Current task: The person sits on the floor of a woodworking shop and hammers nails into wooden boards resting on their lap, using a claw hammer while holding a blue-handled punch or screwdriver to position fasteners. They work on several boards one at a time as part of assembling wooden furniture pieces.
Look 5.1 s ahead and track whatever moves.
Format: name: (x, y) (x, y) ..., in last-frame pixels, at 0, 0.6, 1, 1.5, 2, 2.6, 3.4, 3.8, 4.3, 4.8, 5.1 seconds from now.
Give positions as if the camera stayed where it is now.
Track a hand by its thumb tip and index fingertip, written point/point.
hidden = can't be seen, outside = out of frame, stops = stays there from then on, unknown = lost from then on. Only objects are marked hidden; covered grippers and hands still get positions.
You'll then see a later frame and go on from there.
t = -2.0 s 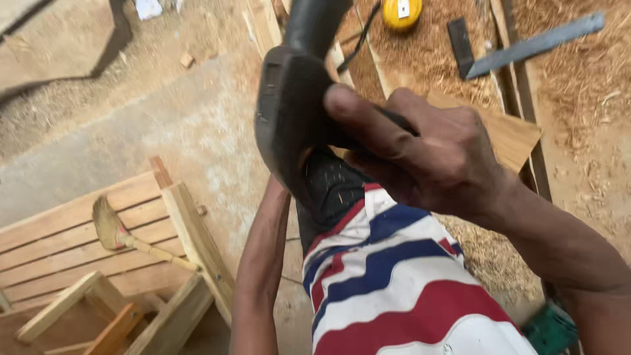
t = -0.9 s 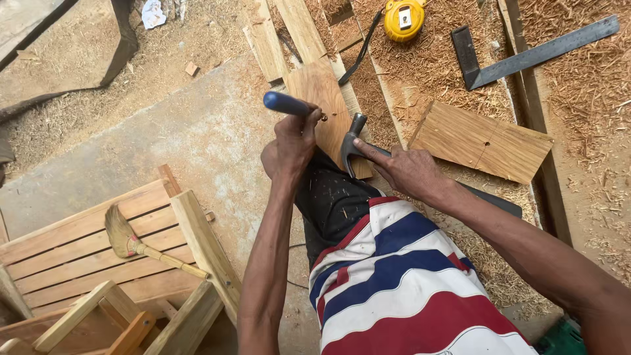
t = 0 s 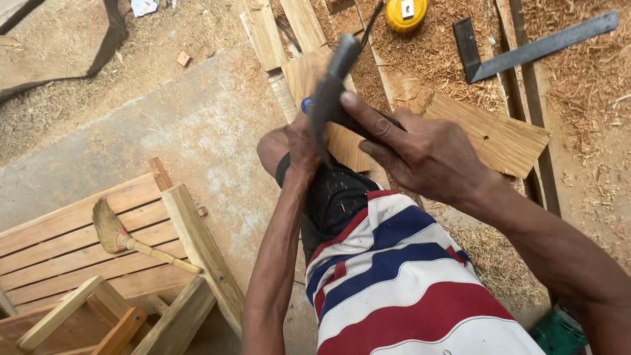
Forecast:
black claw hammer: (370, 120) (391, 128) (404, 146) (411, 160) (410, 159) (410, 160) (396, 151) (406, 154) (412, 160) (408, 160) (406, 161)
blue-handled chisel: (308, 106) (314, 107) (317, 108) (285, 113) (285, 129) (294, 135) (320, 116) (314, 126) (303, 116) (288, 112) (287, 113)
left hand: (329, 109)/(328, 106) (326, 112)/(325, 105) (325, 112)/(325, 113) (312, 105)/(315, 98) (311, 117)/(311, 114) (316, 121)/(316, 116) (330, 115)/(329, 111) (325, 115)/(327, 106) (324, 119)/(325, 109) (313, 109)/(313, 106) (313, 111)/(314, 107)
right hand: (370, 157)/(361, 112) (345, 148)/(320, 101) (375, 150)/(361, 110) (371, 152)/(353, 124) (365, 156)/(349, 126) (366, 160)/(352, 130) (350, 165)/(310, 138) (364, 161)/(343, 126) (376, 157)/(356, 132) (369, 160)/(354, 132) (371, 159)/(353, 131)

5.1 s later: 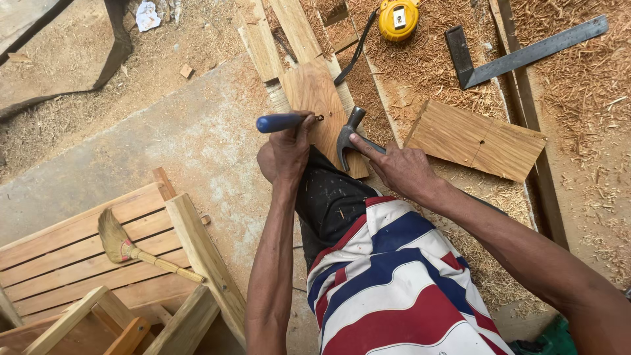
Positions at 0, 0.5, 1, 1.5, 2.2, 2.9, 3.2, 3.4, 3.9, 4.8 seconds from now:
black claw hammer: (406, 166) (406, 167) (377, 177) (406, 156) (406, 171) (405, 172) (399, 154) (390, 170) (409, 151) (602, 171)
blue-handled chisel: (287, 121) (297, 123) (314, 138) (283, 141) (241, 144) (297, 122) (324, 128) (321, 129) (310, 124) (237, 249)
left hand: (313, 118)/(313, 114) (318, 121)/(316, 116) (330, 135)/(326, 125) (326, 114)/(326, 108) (272, 131)/(275, 127) (317, 121)/(315, 119) (322, 124)/(322, 122) (329, 129)/(323, 127) (321, 123)/(325, 106) (252, 227)/(253, 222)
right hand: (371, 165)/(352, 138) (369, 166)/(352, 139) (358, 183)/(342, 175) (358, 162)/(331, 126) (370, 170)/(351, 145) (367, 172)/(348, 143) (377, 173)/(366, 133) (355, 186)/(362, 153) (369, 158)/(349, 121) (432, 128)/(447, 107)

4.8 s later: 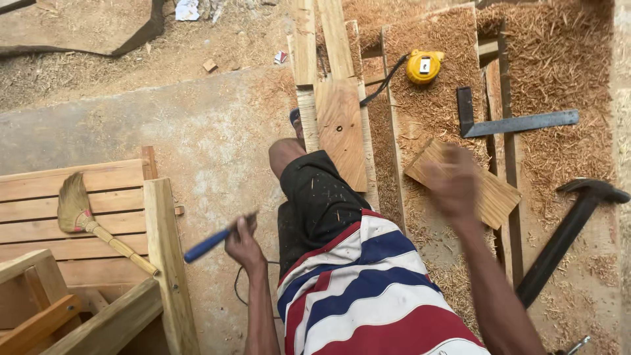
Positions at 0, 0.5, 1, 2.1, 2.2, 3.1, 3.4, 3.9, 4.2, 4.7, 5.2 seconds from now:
black claw hammer: (564, 237) (564, 237) (564, 237) (564, 237) (564, 237) (569, 255) (531, 232) (412, 154) (401, 150) (384, 140) (375, 134)
blue-handled chisel: (220, 237) (250, 276) (247, 268) (237, 207) (253, 168) (296, 124) (300, 127) (297, 124) (299, 125) (305, 128) (288, 126)
short wooden board with a hole: (340, 133) (336, 130) (345, 147) (333, 133) (340, 123) stops
left hand: (241, 219)/(243, 215) (266, 259)/(272, 253) (264, 253)/(269, 247) (263, 193)/(265, 186) (282, 159)/(286, 151) (318, 131)/(320, 128) (322, 132)/(322, 127) (319, 131)/(320, 126) (320, 132)/(322, 128) (322, 136)/(323, 131) (317, 136)/(315, 138)
right hand: (431, 168)/(447, 155) (315, 137)/(356, 97) (349, 136)/(364, 122) (340, 154)/(344, 125) (366, 166)/(375, 135) (561, 242)/(561, 246) (540, 218)/(533, 224) (399, 177)/(408, 150) (390, 171)/(399, 144) (375, 161)/(376, 114) (355, 161)/(345, 121)

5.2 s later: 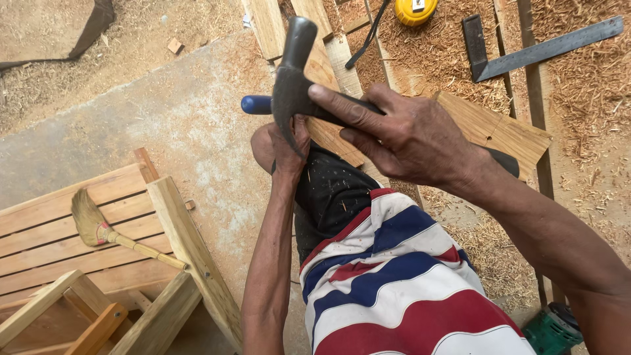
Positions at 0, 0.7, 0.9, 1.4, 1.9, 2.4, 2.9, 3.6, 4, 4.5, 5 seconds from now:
black claw hammer: (365, 113) (378, 120) (373, 154) (397, 141) (428, 135) (431, 142) (424, 142) (383, 130) (366, 142) (360, 127) (410, 130)
blue-handled chisel: (266, 106) (306, 112) (317, 113) (296, 95) (274, 76) (266, 107) (269, 109) (282, 116) (293, 105) (303, 102) (313, 100)
left hand: (303, 110)/(301, 112) (308, 117)/(310, 117) (313, 121)/(314, 117) (313, 111)/(315, 94) (300, 89)/(301, 88) (297, 107)/(299, 101) (299, 107)/(301, 102) (313, 111)/(313, 108) (315, 108)/(314, 105) (315, 96)/(314, 94) (314, 101)/(318, 100)
right hand: (347, 143)/(324, 101) (341, 152)/(312, 114) (343, 182)/(332, 161) (337, 143)/(303, 100) (398, 149)/(403, 88) (403, 148)/(408, 91) (396, 151)/(398, 95) (361, 158)/(349, 111) (326, 174)/(296, 146) (349, 167)/(341, 126) (394, 146)/(386, 90)

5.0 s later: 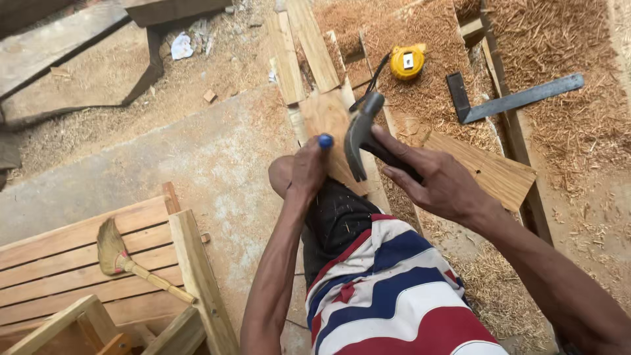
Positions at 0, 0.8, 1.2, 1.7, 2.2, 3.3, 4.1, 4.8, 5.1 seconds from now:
black claw hammer: (399, 163) (408, 201) (408, 196) (408, 196) (414, 174) (377, 143) (411, 195) stops
blue-handled chisel: (324, 142) (291, 154) (303, 148) (308, 135) (318, 132) hidden (287, 132) (308, 134) (306, 135)
left hand: (325, 143)/(328, 142) (315, 147)/(318, 142) (322, 145)/(323, 143) (330, 142)/(330, 141) (336, 143)/(335, 140) (324, 145)/(328, 139) (316, 132)/(321, 134) (331, 141)/(330, 138) (330, 142)/(330, 139)
right hand: (390, 178)/(380, 132) (378, 168)/(376, 147) (378, 168)/(373, 143) (377, 169)/(373, 143) (392, 168)/(390, 122) (369, 176)/(363, 136) (382, 186)/(363, 162) (380, 190)/(363, 164) (378, 192)/(362, 165)

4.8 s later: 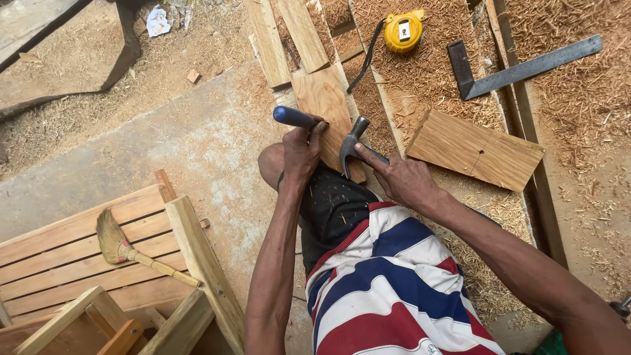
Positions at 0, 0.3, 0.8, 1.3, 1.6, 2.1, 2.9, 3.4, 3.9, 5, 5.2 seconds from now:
black claw hammer: (406, 177) (407, 178) (406, 177) (395, 154) (389, 150) (389, 143) (414, 171) (405, 171) (405, 172) (356, 157) (382, 149)
blue-handled chisel: (299, 118) (296, 119) (298, 124) (314, 120) hidden hidden (308, 127) (283, 120) (295, 126) (313, 117) hidden
left hand: (323, 124)/(322, 121) (323, 126)/(322, 122) (322, 128)/(324, 124) (327, 127)/(328, 124) (324, 133)/(323, 126) (327, 125)/(322, 112) (324, 125)/(326, 119) (311, 118)/(311, 114) (320, 125)/(320, 122) (322, 125)/(322, 119) (323, 103)/(323, 97)
right hand: (377, 173)/(358, 146) (375, 175)/(357, 148) (375, 174)/(357, 150) (378, 166)/(370, 123) (348, 161)/(325, 119) (343, 154)/(310, 112) (374, 164)/(358, 140) (368, 165)/(354, 139) (367, 169)/(354, 140) (327, 194)/(295, 158) (329, 163)/(291, 122)

